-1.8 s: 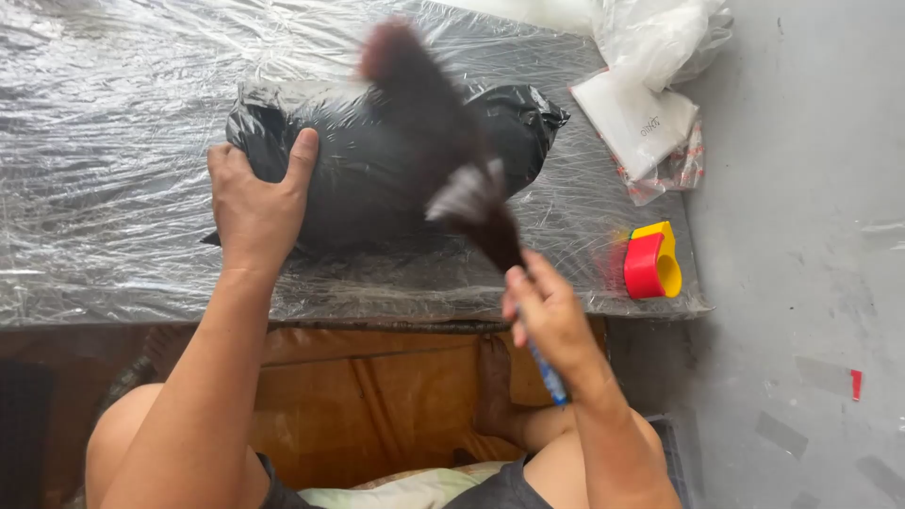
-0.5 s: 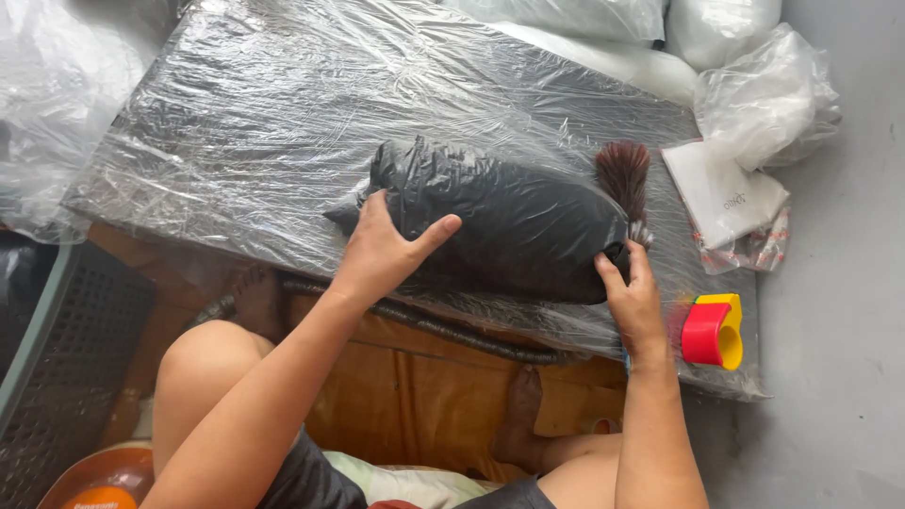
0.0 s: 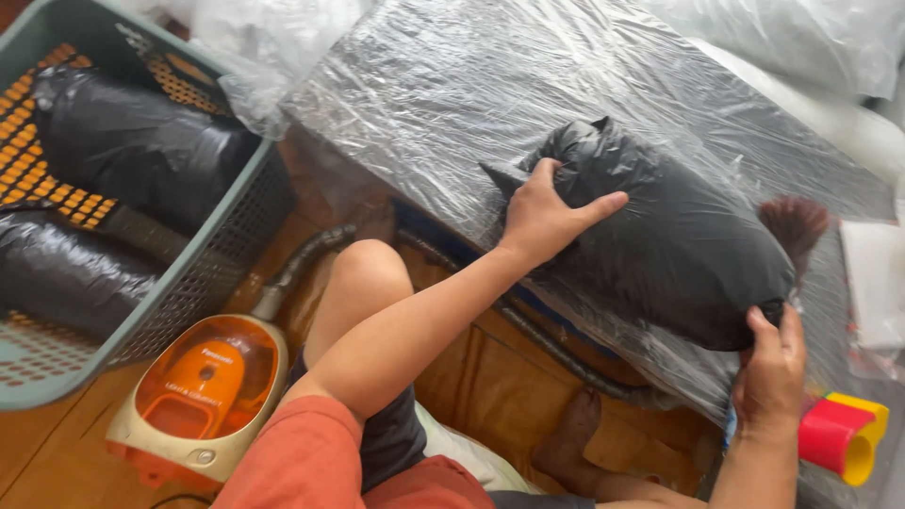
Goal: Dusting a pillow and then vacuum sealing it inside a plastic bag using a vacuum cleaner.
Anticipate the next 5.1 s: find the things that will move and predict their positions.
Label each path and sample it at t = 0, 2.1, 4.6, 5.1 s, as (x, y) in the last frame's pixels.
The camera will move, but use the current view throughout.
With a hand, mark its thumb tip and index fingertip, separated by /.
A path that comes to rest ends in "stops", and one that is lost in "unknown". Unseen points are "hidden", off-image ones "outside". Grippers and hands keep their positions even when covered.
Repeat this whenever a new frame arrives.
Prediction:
black plastic-wrapped bundle: (658, 233) (216, 179) hidden hidden
left hand: (618, 204)/(551, 165) (333, 142)/(333, 134) unknown
right hand: (758, 318)/(764, 291) (617, 321)/(648, 306) (604, 288)/(636, 275) (608, 286)/(643, 272)

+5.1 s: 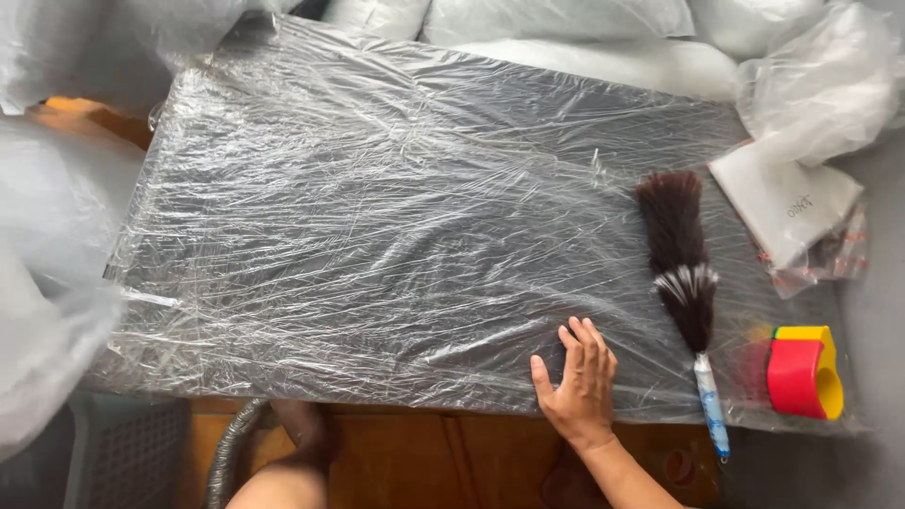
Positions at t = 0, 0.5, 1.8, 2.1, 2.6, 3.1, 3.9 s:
feather duster with blue handle: (687, 297) (687, 297) (650, 303) (758, 280) (634, 265) (717, 268) (481, 291)
white pillow in clear plastic bag: hidden hidden (438, 220) (455, 221) (481, 231) (465, 225) (493, 215)
right hand: (534, 360)/(562, 328) (632, 346)/(581, 318) (652, 380)/(674, 369) (722, 369)/(739, 365) (623, 387)/(634, 355) (711, 352)/(725, 336) (604, 427)/(611, 369)

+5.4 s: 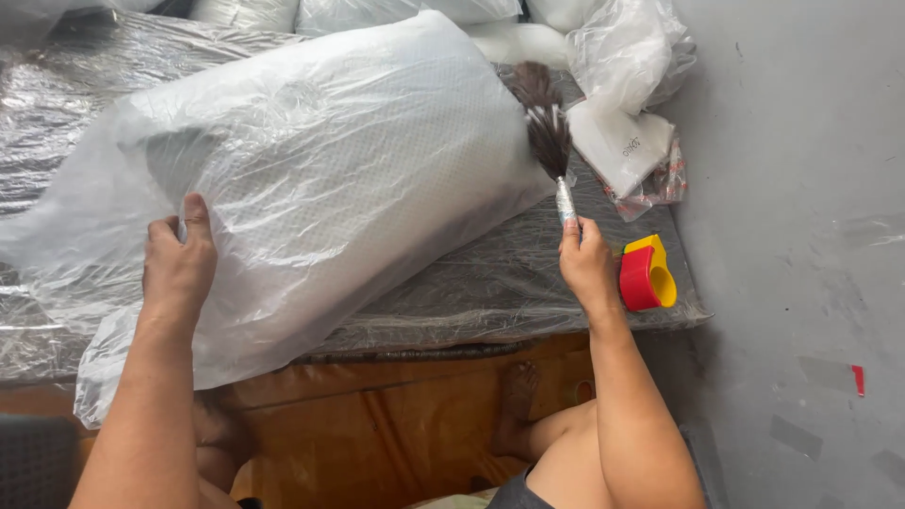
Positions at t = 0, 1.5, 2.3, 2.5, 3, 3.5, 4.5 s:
feather duster with blue handle: (553, 146) (360, 253) (186, 318) (253, 255) (558, 171) (585, 164) (589, 169)
white pillow in clear plastic bag: (332, 184) (322, 184) (323, 182) (324, 183) (307, 187) (341, 173) (354, 166)
left hand: (193, 202)/(173, 227) (140, 205)/(128, 217) (7, 198)/(6, 207) (30, 186)/(24, 200) (229, 268)/(172, 248) (319, 359)/(245, 265) (257, 298)/(216, 262)
right hand: (568, 225)/(569, 225) (426, 354)/(413, 358) (320, 371)/(317, 402) (338, 353)/(331, 383) (541, 210)/(525, 218) (582, 228)/(591, 225) (513, 188)/(504, 192)

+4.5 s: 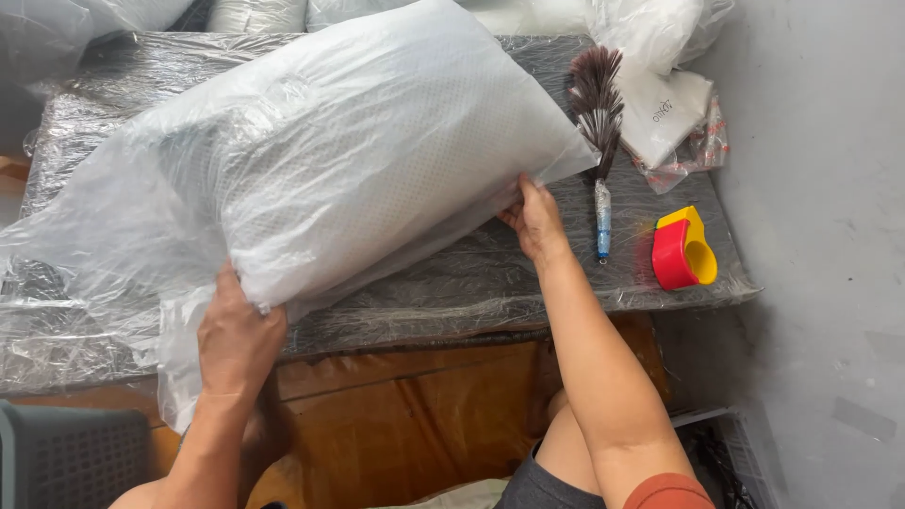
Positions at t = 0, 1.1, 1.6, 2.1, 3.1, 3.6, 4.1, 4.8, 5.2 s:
feather duster with blue handle: (601, 141) (601, 141) (601, 141) (598, 148) (608, 146) (608, 146) (599, 143) (641, 114) (307, 210)
white pillow in clear plastic bag: (361, 163) (319, 162) (316, 166) (324, 167) (339, 199) (348, 191) (357, 183) (396, 182) (393, 198)
left hand: (275, 297)/(237, 265) (207, 206)/(140, 195) (173, 222)/(151, 243) (161, 219)/(166, 238) (277, 373)/(272, 390) unknown
right hand: (524, 173)/(517, 177) (523, 214)/(528, 181) (557, 204)/(565, 186) (595, 221)/(612, 207) (558, 213)/(566, 193) (543, 187)/(541, 189) (585, 219)/(600, 222) (660, 186)/(668, 181) (481, 283)/(465, 248)

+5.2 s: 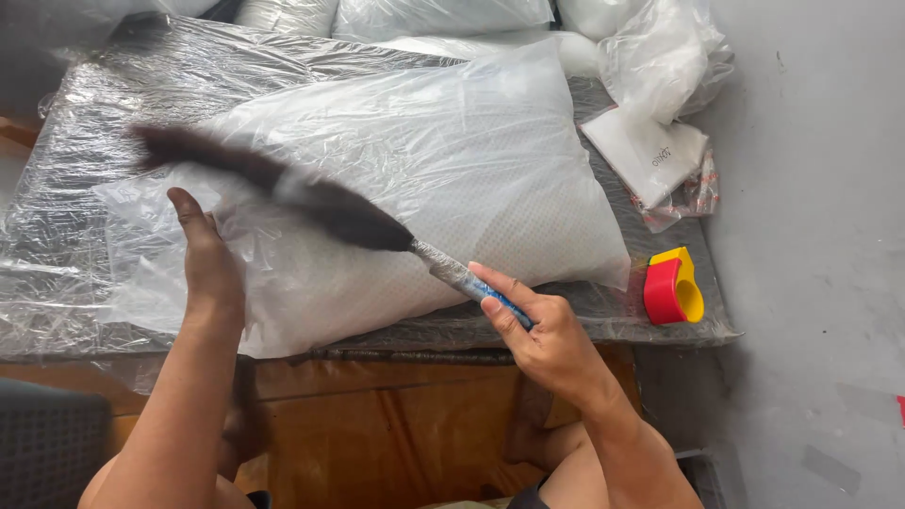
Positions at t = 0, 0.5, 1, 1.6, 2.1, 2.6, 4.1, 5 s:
feather duster with blue handle: (332, 209) (380, 198) (546, 158) (536, 118) (570, 113) (563, 112) (375, 212) (606, 179)
white pillow in clear plastic bag: (410, 205) (387, 200) (376, 204) (377, 219) (378, 219) (378, 217) (421, 183) (413, 168)
left hand: (189, 177)/(213, 187) (178, 180)/(136, 188) (351, 215)/(313, 157) (368, 196)/(338, 195) (383, 154)/(366, 115) (382, 155)/(372, 121) (269, 202)/(287, 209) (257, 169)/(285, 175)
right hand: (495, 300)/(481, 263) (510, 319)/(505, 274) (567, 263)/(552, 252) (510, 270)/(515, 250) (525, 266)/(529, 256) (524, 266)/(530, 257) (468, 360)/(462, 299) (606, 295)/(606, 276)

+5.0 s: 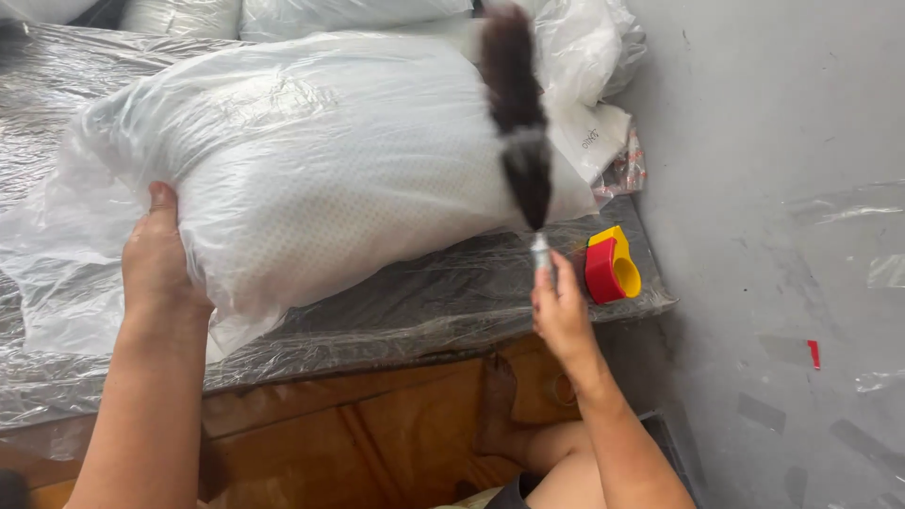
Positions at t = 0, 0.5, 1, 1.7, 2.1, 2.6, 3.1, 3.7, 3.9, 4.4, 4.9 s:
feather duster with blue handle: (526, 163) (514, 174) (493, 175) (356, 194) (367, 210) (220, 328) (323, 205) (291, 230) (206, 347) (228, 326) (429, 192)
white pillow in clear plastic bag: (332, 170) (337, 152) (334, 167) (349, 194) (326, 206) (328, 206) (317, 200) (305, 214) (324, 209) (337, 198) (334, 210)
left hand: (149, 187)/(188, 191) (143, 176)/(173, 178) (157, 193)/(189, 194) (201, 240)/(195, 269) (95, 232)/(76, 262) (43, 227)/(17, 245) (13, 242)/(33, 256) (10, 243)/(14, 258) outside/(20, 260) (73, 224)/outside (172, 291)/(139, 280)
right hand: (539, 275)/(538, 256) (561, 280)/(552, 270) (546, 278)/(542, 252) (485, 276)/(457, 255) (417, 340)/(414, 305) (349, 411)/(329, 366) (392, 333)/(383, 296) (363, 366)/(359, 322) (346, 412)/(328, 366) (326, 406)/(314, 395) (537, 278)/(515, 258)

